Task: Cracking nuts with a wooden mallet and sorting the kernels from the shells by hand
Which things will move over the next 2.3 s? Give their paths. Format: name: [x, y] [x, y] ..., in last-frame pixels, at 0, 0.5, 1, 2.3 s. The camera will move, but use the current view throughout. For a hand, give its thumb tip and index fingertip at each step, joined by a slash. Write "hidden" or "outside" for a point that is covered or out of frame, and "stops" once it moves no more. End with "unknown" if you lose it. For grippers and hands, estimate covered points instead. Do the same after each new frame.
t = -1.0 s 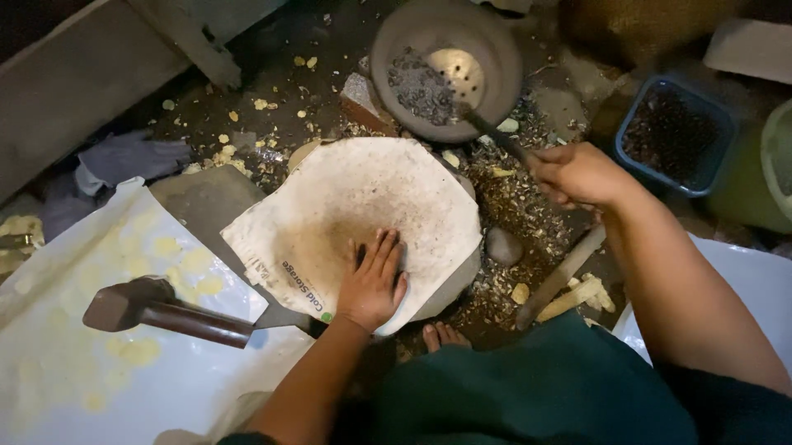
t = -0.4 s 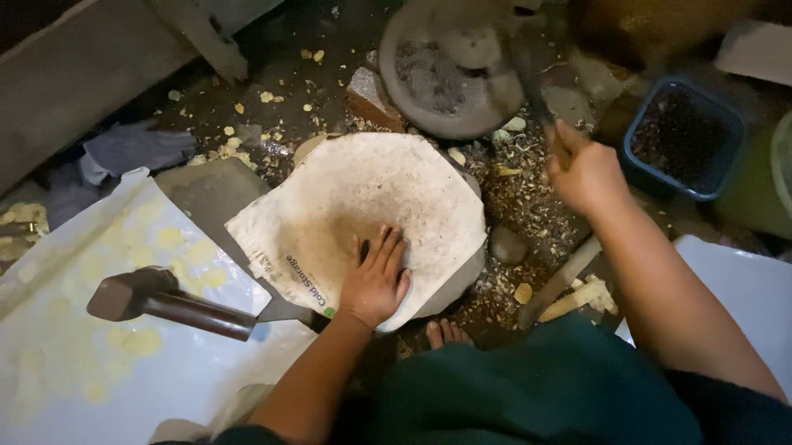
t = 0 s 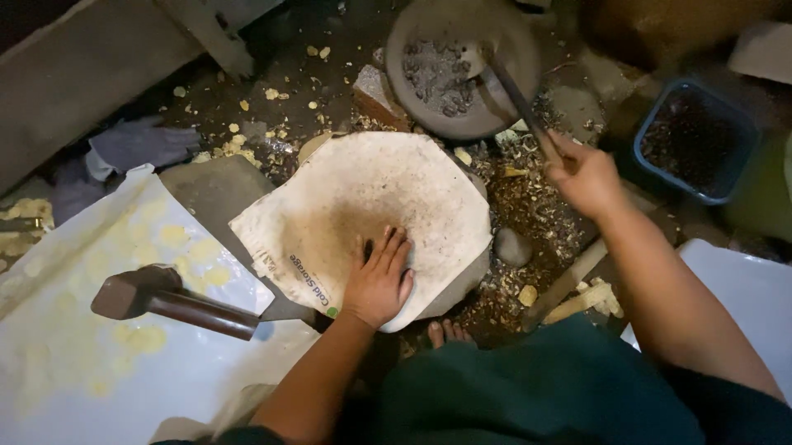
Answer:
perforated metal ladle with wooden handle: [500, 74] [488, 83] [524, 65] [466, 81]
right hand: [552, 174]/[553, 141] [552, 186]/[550, 156] [557, 167]/[562, 140] [515, 173]/[515, 173]

